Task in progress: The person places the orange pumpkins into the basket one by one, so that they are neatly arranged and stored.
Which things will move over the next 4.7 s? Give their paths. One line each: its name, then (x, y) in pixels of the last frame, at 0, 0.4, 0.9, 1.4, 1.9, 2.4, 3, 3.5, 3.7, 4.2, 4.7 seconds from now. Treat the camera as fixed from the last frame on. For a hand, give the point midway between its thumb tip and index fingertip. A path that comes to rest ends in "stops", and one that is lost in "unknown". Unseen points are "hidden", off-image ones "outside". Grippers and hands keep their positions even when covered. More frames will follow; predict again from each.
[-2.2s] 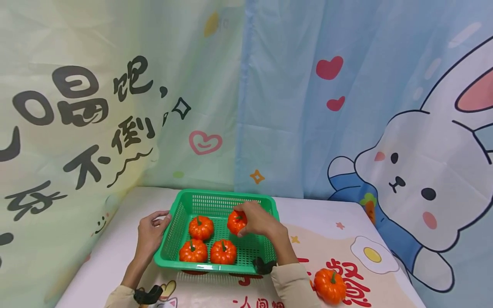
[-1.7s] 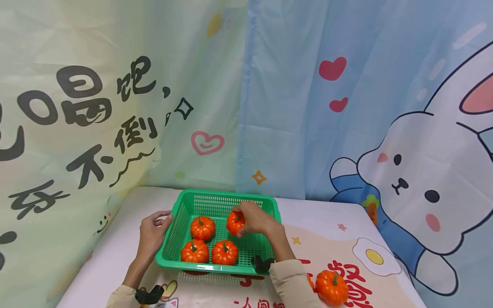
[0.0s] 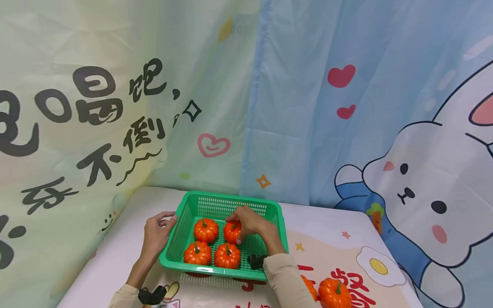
right hand: (237, 230) (236, 229) (236, 229) (238, 229) (242, 226) (247, 225) (258, 225) (270, 228) (277, 229) (289, 235) (299, 241)

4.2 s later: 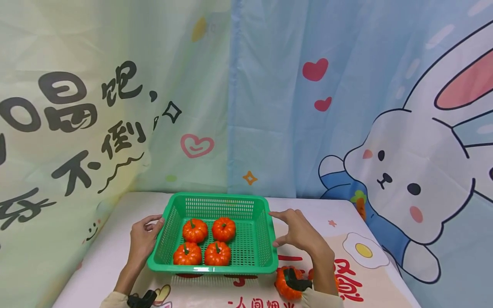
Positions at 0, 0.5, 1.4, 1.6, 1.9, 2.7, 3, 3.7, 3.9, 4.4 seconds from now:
small orange pumpkin: (290, 283) (290, 283) (290, 283) (290, 283) (290, 283) (291, 281) (291, 280) (292, 278) (293, 277) (297, 271)
right hand: (276, 227) (286, 233) (293, 251) (293, 257) (291, 269) (291, 274) (291, 273) (292, 272) (293, 271) (298, 266)

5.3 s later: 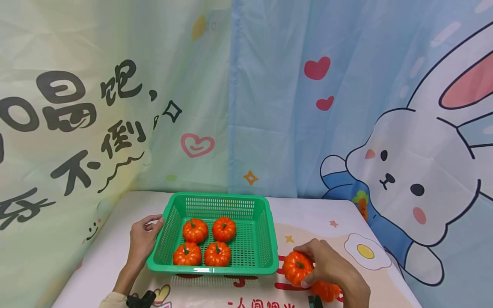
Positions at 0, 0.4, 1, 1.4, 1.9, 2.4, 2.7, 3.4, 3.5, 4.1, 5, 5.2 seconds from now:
small orange pumpkin: (297, 268) (297, 263) (292, 256) (289, 252) (279, 248) (272, 246) (269, 244) (260, 244) (258, 245) (253, 248) (249, 253) (248, 254)
right hand: (300, 262) (299, 259) (294, 252) (290, 249) (281, 246) (274, 245) (273, 242) (263, 241) (262, 243) (257, 247) (253, 252) (253, 253)

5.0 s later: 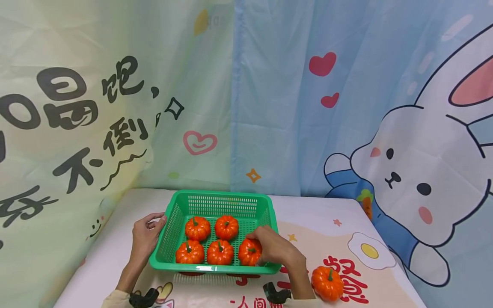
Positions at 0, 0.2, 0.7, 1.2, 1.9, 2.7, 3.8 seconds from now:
right hand: (256, 250) (256, 252) (254, 253) (254, 253) (255, 249) (259, 238) (298, 241)

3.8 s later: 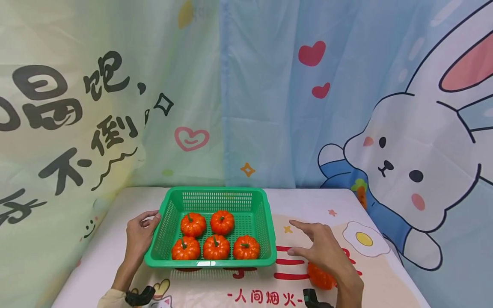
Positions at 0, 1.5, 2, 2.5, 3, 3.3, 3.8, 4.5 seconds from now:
small orange pumpkin: (323, 275) (323, 275) (322, 271) (322, 271) (322, 267) (319, 264) (315, 259) (308, 252)
right hand: (293, 233) (322, 259) (322, 265) (322, 264) (321, 262) (319, 259) (315, 254) (308, 248)

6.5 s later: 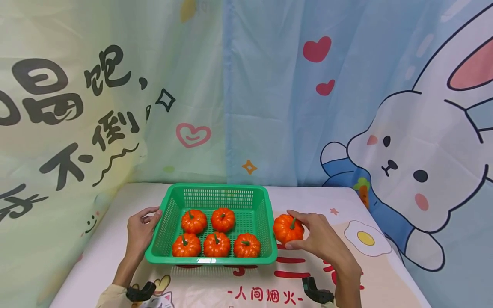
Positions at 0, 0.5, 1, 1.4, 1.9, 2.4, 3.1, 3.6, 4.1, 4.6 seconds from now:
small orange pumpkin: (288, 229) (278, 226) (267, 222) (262, 219) (256, 215) (253, 213) (248, 212) (247, 215) (248, 219) (246, 220)
right hand: (290, 226) (280, 222) (270, 219) (265, 216) (259, 212) (254, 211) (251, 210) (251, 212) (252, 217) (251, 218)

